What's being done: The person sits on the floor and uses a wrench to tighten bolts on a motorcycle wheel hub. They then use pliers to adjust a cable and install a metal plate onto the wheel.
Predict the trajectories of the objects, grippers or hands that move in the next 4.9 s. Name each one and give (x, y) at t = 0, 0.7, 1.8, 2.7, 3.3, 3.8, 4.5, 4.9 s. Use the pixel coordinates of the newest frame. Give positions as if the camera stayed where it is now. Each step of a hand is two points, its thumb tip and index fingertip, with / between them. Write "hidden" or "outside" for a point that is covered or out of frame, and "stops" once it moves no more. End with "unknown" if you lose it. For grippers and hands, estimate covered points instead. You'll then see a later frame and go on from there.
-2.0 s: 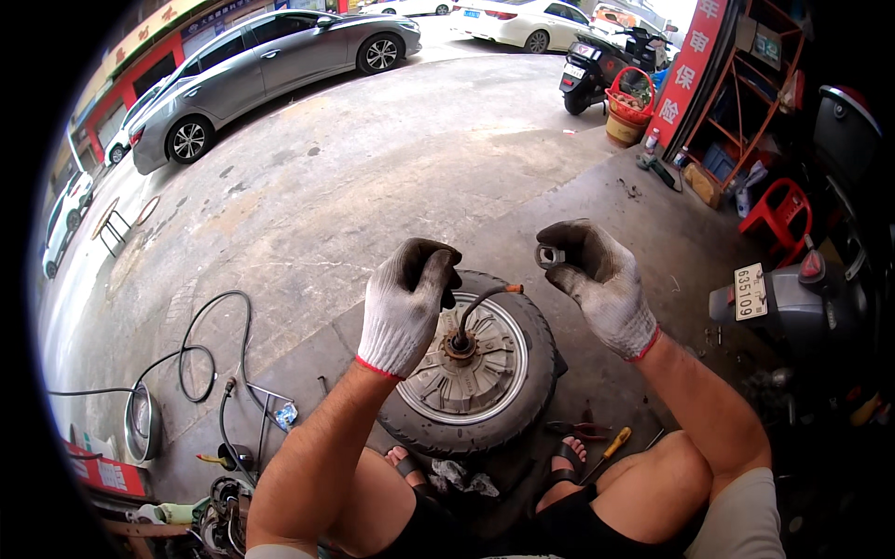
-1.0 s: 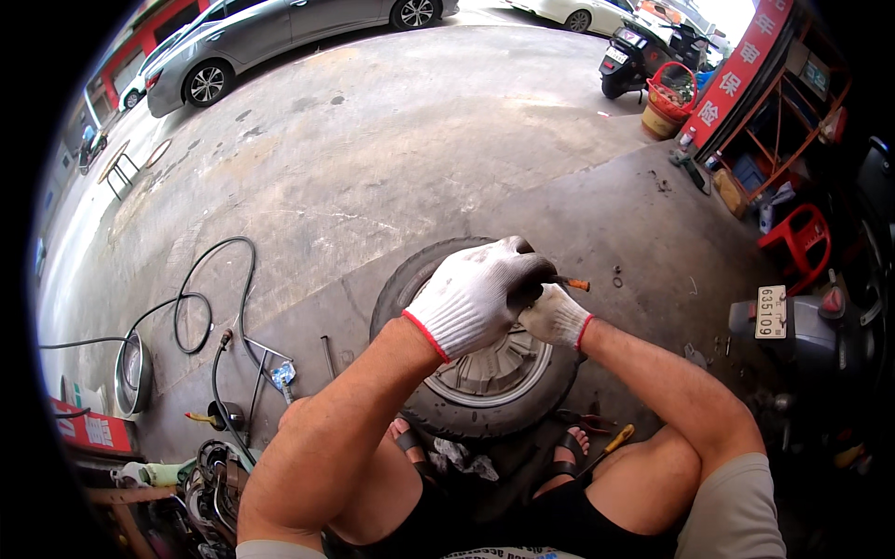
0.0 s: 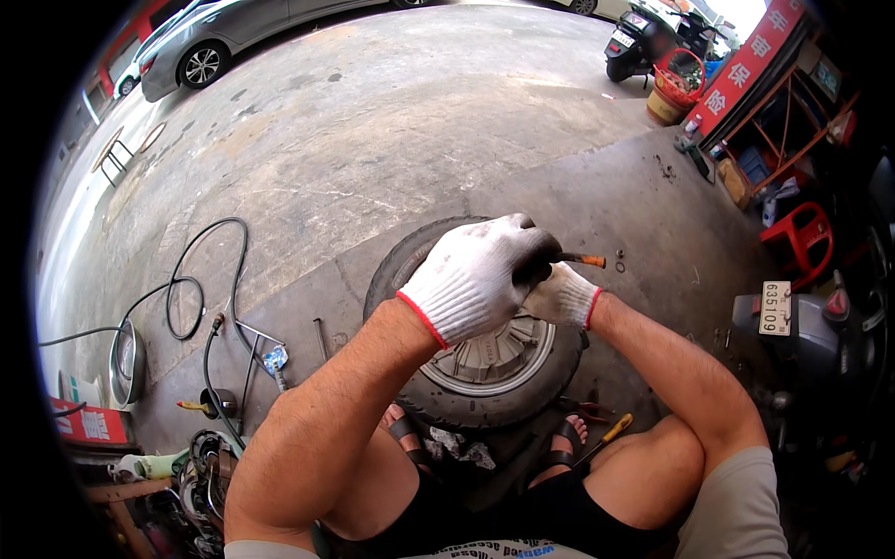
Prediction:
left hand: (531, 277)/(547, 249) (502, 268)/(510, 249) (480, 286)/(470, 302) (480, 303)/(475, 286) (476, 296)/(467, 287) (419, 245)/(426, 233) (363, 246)/(377, 231) (358, 260)/(374, 245)
right hand: (507, 302)/(505, 289) (505, 290)/(500, 286) (502, 301)/(493, 286) (525, 298)/(529, 290) (683, 371)/(677, 366) (557, 530)/(551, 527) (617, 543)/(625, 545) (615, 539)/(617, 542)

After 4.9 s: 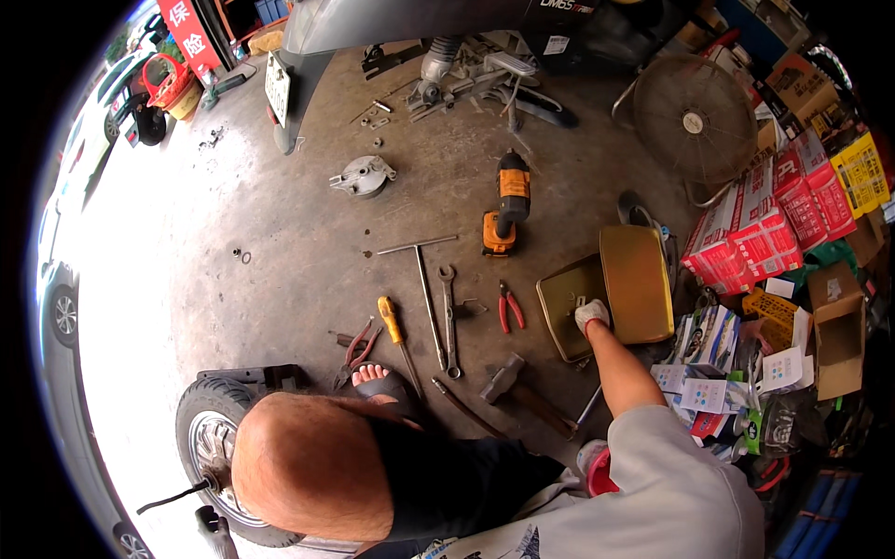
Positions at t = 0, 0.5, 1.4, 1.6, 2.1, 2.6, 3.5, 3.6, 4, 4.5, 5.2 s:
slotted metal plate: (579, 303) (580, 303) (551, 295) (533, 284) (430, 263) (260, 313) (270, 319) (259, 322) (232, 330) (143, 375) (154, 520)
left hand: (218, 519)/(208, 506) (220, 516)/(211, 504) (214, 514)/(205, 503) (212, 513)/(204, 503) (213, 509)/(206, 500) (187, 504)/(181, 495) (182, 503)/(177, 494) (180, 504)/(175, 495) (177, 504)/(173, 495) (173, 506)/(168, 497) (153, 521)/(147, 505)
right hand: (579, 309)/(585, 305) (580, 304)/(581, 297) (555, 298)/(554, 277) (539, 284)/(534, 258) (442, 227)/(432, 227) (274, 271)/(261, 262) (281, 281)/(275, 277) (270, 282)/(262, 278) (238, 299)/(227, 292) (145, 353)/(131, 346) (152, 499)/(135, 500)

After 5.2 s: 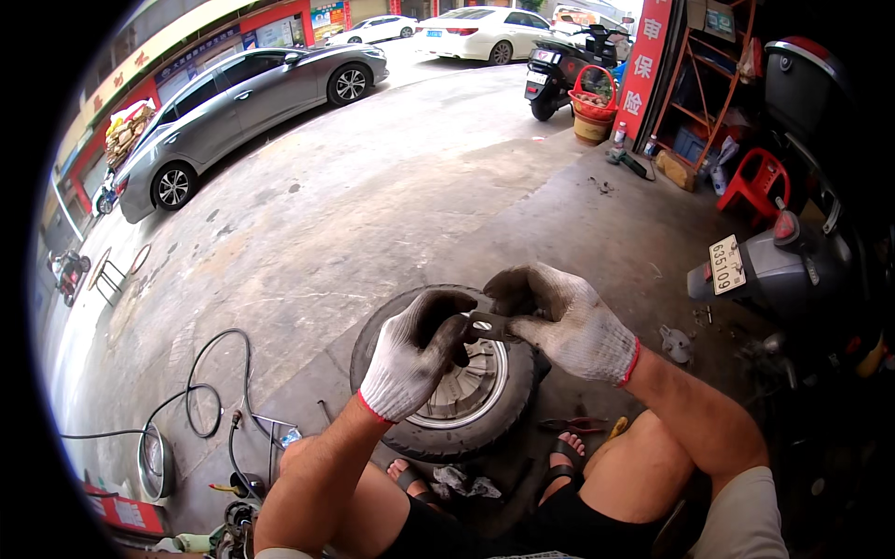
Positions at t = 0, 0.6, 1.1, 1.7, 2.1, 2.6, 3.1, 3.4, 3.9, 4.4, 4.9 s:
slotted metal plate: (487, 327) (453, 294) (437, 306) (434, 354) (435, 355) (438, 357) hidden hidden hidden hidden hidden
left hand: (464, 319)/(468, 304) (430, 295)/(430, 286) (420, 308)/(422, 301) (419, 347)/(420, 356) (419, 353)/(416, 364) (418, 357)/(413, 362) (398, 343)/(404, 343) (375, 328)/(376, 321) (364, 323)/(361, 301) (367, 323)/(363, 296) (371, 334)/(374, 325)
right hand: (512, 323)/(490, 294) (487, 306)/(476, 279) (461, 313)/(454, 290) (447, 339)/(439, 322) (449, 342)/(437, 325) (452, 345)/(435, 329) (626, 340)/(620, 327) (705, 478)/(702, 475) (660, 547)/(668, 547) (665, 540)/(675, 542) (674, 520)/(680, 522)

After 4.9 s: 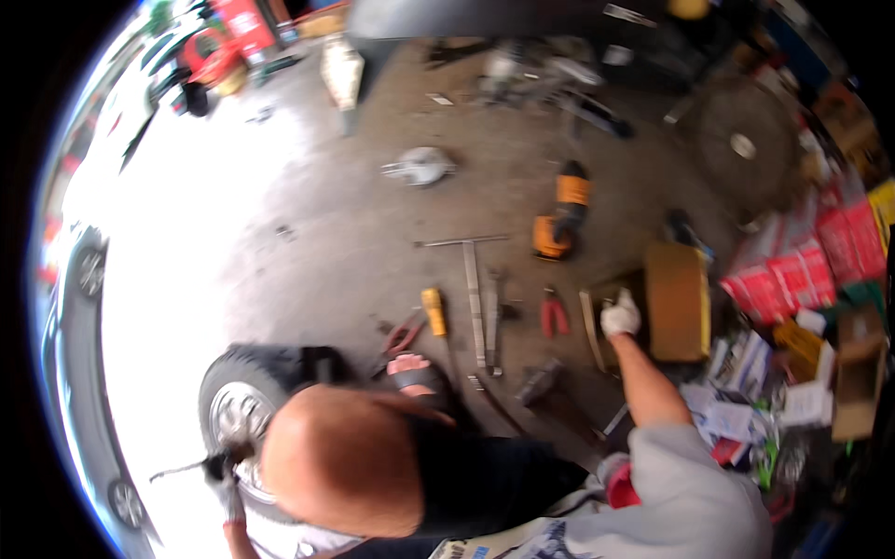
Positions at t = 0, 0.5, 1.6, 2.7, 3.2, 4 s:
round metal spacer sleeve: hidden (221, 310) (221, 452) hidden hidden hidden
left hand: (227, 463)/(221, 456) (237, 456)/(227, 453) (237, 453)/(230, 451) (222, 451)/(224, 444) (215, 442)/(215, 435) (221, 453)/(219, 447)
right hand: (609, 300)/(620, 294) (228, 322)/(208, 301) (227, 448)/(213, 447) (590, 389)/(589, 378) (626, 346)/(636, 333) (657, 327)/(666, 313)

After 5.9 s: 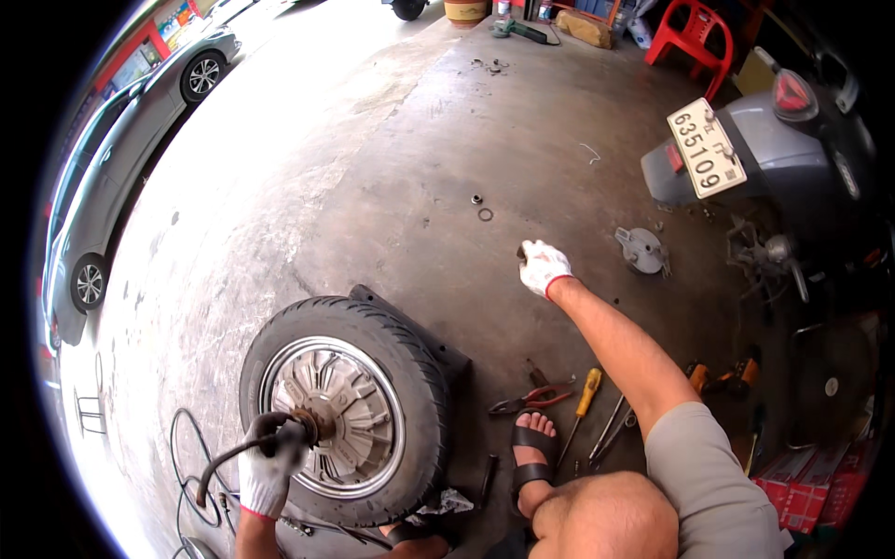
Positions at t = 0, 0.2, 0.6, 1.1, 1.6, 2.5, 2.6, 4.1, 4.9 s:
metal axle nut: (477, 198) (477, 198) (430, 232) (229, 407) (184, 471) (276, 417) (277, 417) (283, 422) (285, 417)
left hand: (293, 429)/(285, 416) (293, 436)/(289, 429) (298, 444)/(290, 432) (307, 417)/(296, 406) (311, 408)/(303, 395) (317, 410)/(312, 383) (316, 411)/(312, 384) (323, 415)/(312, 383) (322, 418)/(308, 384)
right hand: (527, 266)/(527, 257) (492, 229)/(492, 216) (467, 217)/(471, 210) (269, 397)/(243, 365) (213, 453)/(180, 440) (305, 411)/(283, 401) (306, 411)/(283, 400) (301, 423)/(291, 396) (304, 416)/(291, 395)

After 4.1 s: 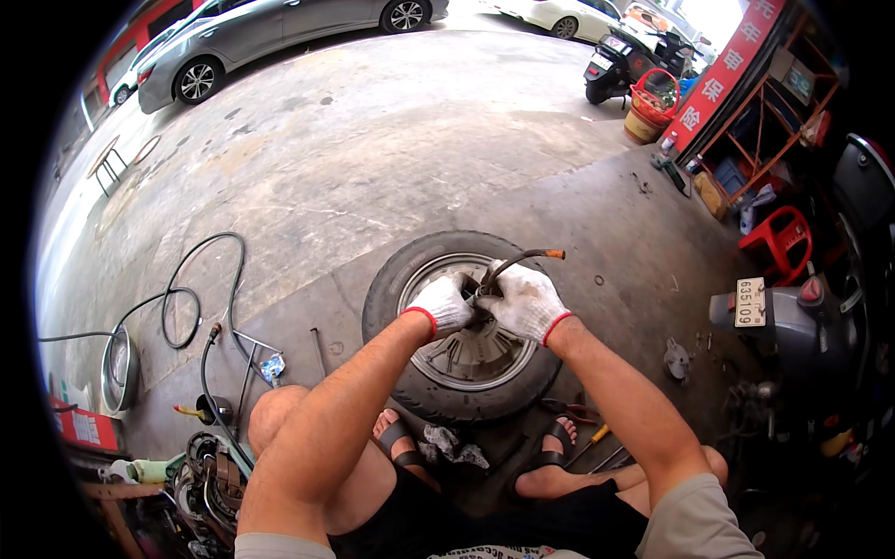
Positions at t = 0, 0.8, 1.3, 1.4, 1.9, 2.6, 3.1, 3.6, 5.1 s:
left hand: (482, 313)/(478, 289) (484, 314)/(474, 288) (483, 313)/(476, 284) (481, 313)/(473, 285) (482, 314)/(477, 284) (484, 313)/(475, 286) (487, 313)/(478, 288) (483, 315)/(483, 291) (354, 329)/(363, 328)

